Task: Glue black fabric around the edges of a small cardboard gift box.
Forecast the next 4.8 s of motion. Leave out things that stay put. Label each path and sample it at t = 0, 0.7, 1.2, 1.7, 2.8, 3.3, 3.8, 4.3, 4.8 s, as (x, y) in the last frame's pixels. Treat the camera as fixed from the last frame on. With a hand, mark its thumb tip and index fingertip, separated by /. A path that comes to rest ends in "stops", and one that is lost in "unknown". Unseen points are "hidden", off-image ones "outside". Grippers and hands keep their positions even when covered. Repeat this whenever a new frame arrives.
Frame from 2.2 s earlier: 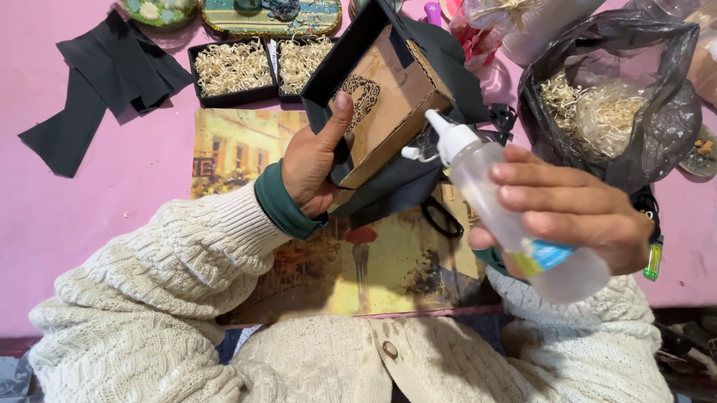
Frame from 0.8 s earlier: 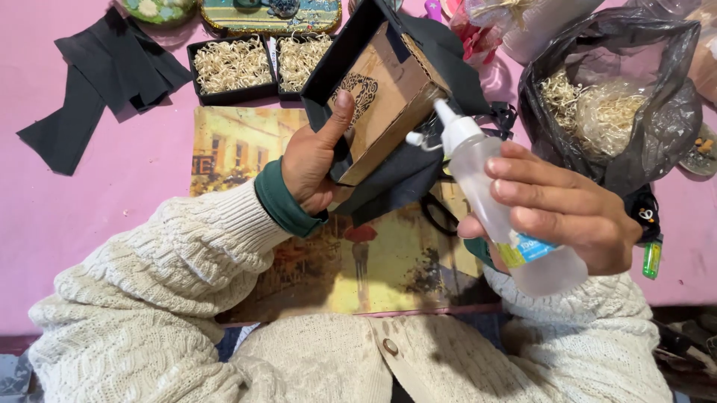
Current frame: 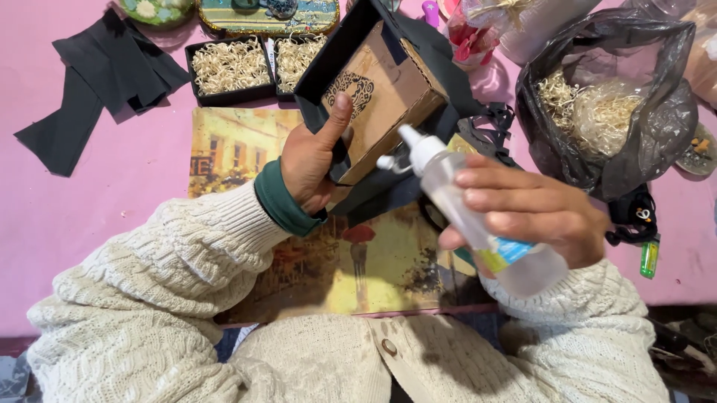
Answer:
small cardboard box with black fabric: (372, 92) (369, 91) (368, 91) (355, 76) (330, 126) (373, 123) (374, 127) stops
clear glue bottle with white nozzle: (484, 218) (444, 233) (459, 224) (635, 114) (480, 81) (500, 97) (475, 110) (485, 98) (473, 105)
left hand: (335, 99)/(346, 129) (332, 97)/(346, 120) (330, 97)/(339, 126) (341, 89)/(312, 48) (313, 58)/(296, 83) (396, 39)/(373, 36) (395, 54)/(374, 37) (405, 62)/(383, 43) (402, 59)/(386, 40)
right hand: (445, 255)/(497, 222) (416, 270)/(445, 238) (423, 261)/(465, 234) outside/(703, 62) (500, 85)/(462, 57) (460, 129)/(484, 71) (428, 131)/(449, 99) (436, 115)/(467, 87) (433, 127)/(453, 99)

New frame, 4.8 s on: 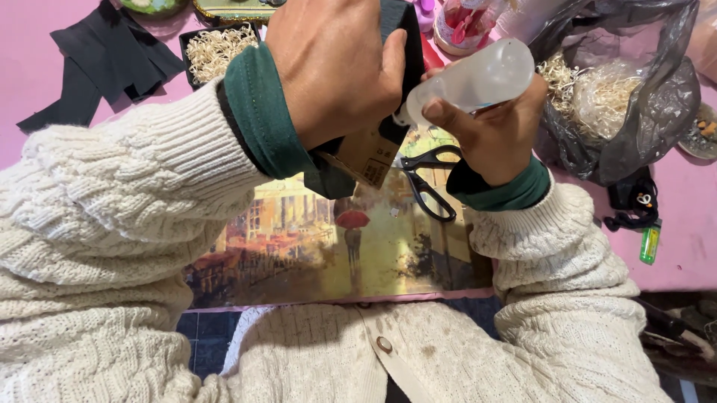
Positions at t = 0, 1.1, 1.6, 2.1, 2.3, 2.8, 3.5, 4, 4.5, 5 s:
small cardboard box with black fabric: (364, 112) (373, 91) (375, 79) (379, 75) (397, 65) (414, 63) (419, 65) (419, 57) (376, 54) (301, 39)
clear glue bottle with white nozzle: (468, 84) (460, 104) (462, 103) (470, 94) (479, 94) (510, 118) (497, 129) (507, 111) (619, 67) (537, 25)
left hand: (393, 31)/(376, 10) outside/(377, 3) outside/(373, 2) outside/(382, 4) (405, 13)/(372, 5) (391, 66)/(374, 23) (392, 75)/(370, 18) (391, 66)/(371, 3) (338, 24)/outside outside
right hand: (426, 107)/(448, 78) (408, 127)/(439, 93) (413, 131)/(441, 98) (428, 120)/(457, 82) (439, 117)/(465, 80) (461, 140)/(516, 91) (445, 144)/(490, 102) (463, 134)/(526, 87) (586, 92)/(585, 38) (488, 64)/(502, 27)

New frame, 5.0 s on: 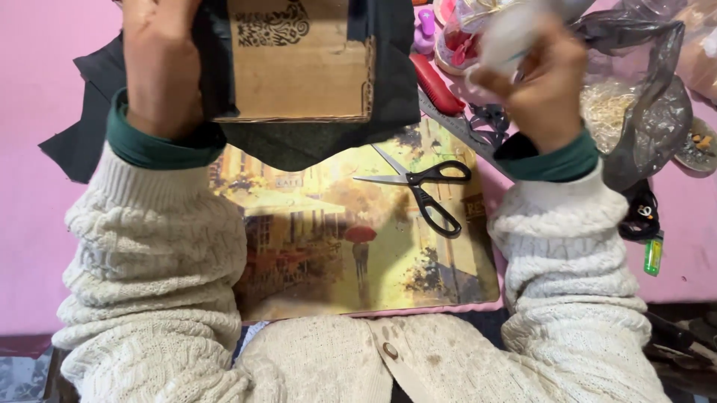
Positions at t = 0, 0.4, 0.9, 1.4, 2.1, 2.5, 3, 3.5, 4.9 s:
small cardboard box with black fabric: (300, 58) (301, 63) (338, 76) (364, 89) (377, 114) (395, 146) (388, 139) (382, 139) (345, 109)
clear glue bottle with white nozzle: (513, 39) (540, 42) (523, 53) (517, 60) stops
left hand: outside outside (265, 3)/(303, 1) (300, 33)/(332, 43) (343, 79)/(349, 83) (363, 95)/(370, 95) (343, 90)/(354, 46) (348, 80)/(348, 55) (256, 34)/(262, 65)
right hand: (484, 70)/(495, 35) (490, 60)/(499, 61) (493, 65)/(503, 52) (496, 80)/(504, 65) (507, 94)/(515, 65) (522, 124)/(522, 98) (533, 145)/(517, 120) (518, 111)/(482, 79) (371, 151)/(385, 89)

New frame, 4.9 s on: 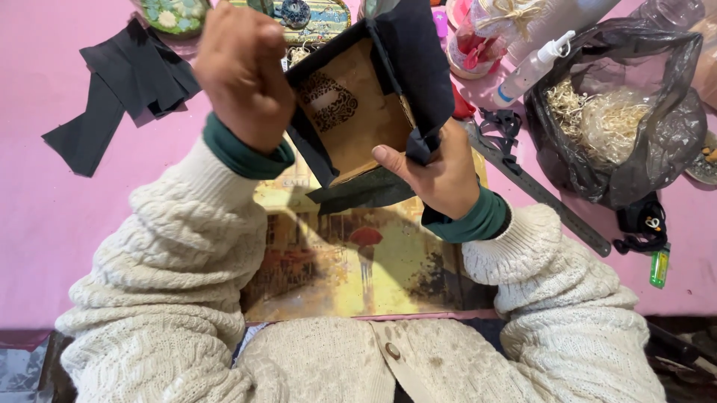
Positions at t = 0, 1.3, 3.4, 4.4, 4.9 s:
small cardboard box with black fabric: (356, 106) (353, 109) (356, 152) (360, 153) (341, 141)
left hand: (271, 27)/(276, 59) (243, 40)/(254, 30) (363, 93)/(336, 87) (361, 95)/(338, 91) (340, 69)/(322, 66)
right hand: (380, 150)/(397, 88) (379, 153)/(395, 98) (444, 135)/(390, 66) (487, 178)/(404, 60) (482, 188)/(379, 83)

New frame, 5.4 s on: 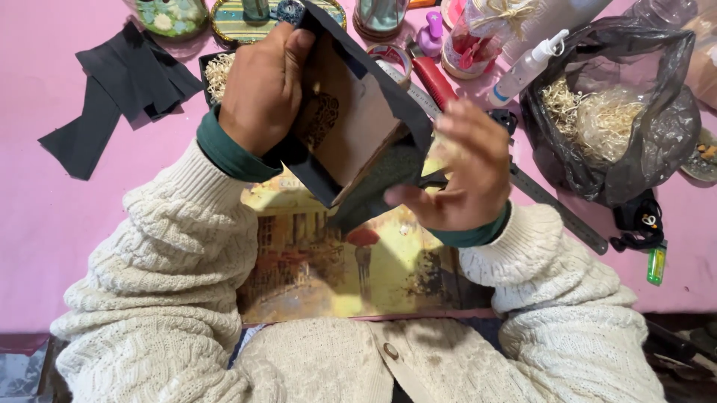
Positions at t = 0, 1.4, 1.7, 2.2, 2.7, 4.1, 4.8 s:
small cardboard box with black fabric: (342, 112) (341, 104) (338, 98) (336, 98) (338, 101) (325, 113) (319, 117)
left hand: (304, 36)/(298, 61) (299, 34)/(285, 60) (284, 24)/(270, 54) (280, 22)/(268, 52) (289, 29)/(273, 56) (290, 35)/(282, 73) (297, 44)/(282, 86)
right hand: (392, 199)/(432, 142) (448, 95)/(456, 91) (463, 95)/(486, 71) (424, 116)/(459, 82) (392, 137)/(423, 102) (404, 221)/(374, 130) (403, 224)/(398, 126)

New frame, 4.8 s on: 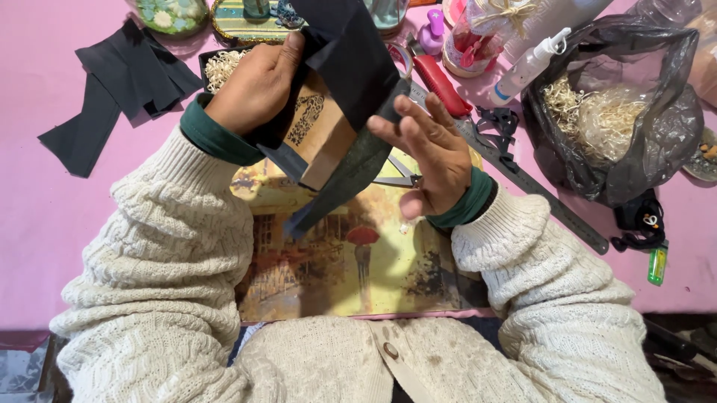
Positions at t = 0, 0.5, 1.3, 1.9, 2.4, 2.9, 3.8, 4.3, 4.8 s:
small cardboard box with black fabric: (319, 114) (317, 126) (335, 152) (339, 157) (339, 161) (339, 160) (324, 132) (324, 133) (330, 137)
left hand: (298, 40)/(283, 83) (304, 50)/(279, 96) (336, 93)/(307, 127) (339, 106)/(306, 134) (346, 110)/(317, 139) (346, 110)/(317, 138) (323, 75)/(308, 115) (323, 72)/(307, 112) (320, 67)/(322, 87)
right hand: (403, 222)/(399, 123) (386, 231)/(386, 132) (386, 162)/(388, 165) (421, 172)/(420, 174) (397, 170)/(396, 173) (383, 165)/(390, 163) (369, 237)/(359, 131) (390, 236)/(359, 133) (407, 233)/(382, 126)

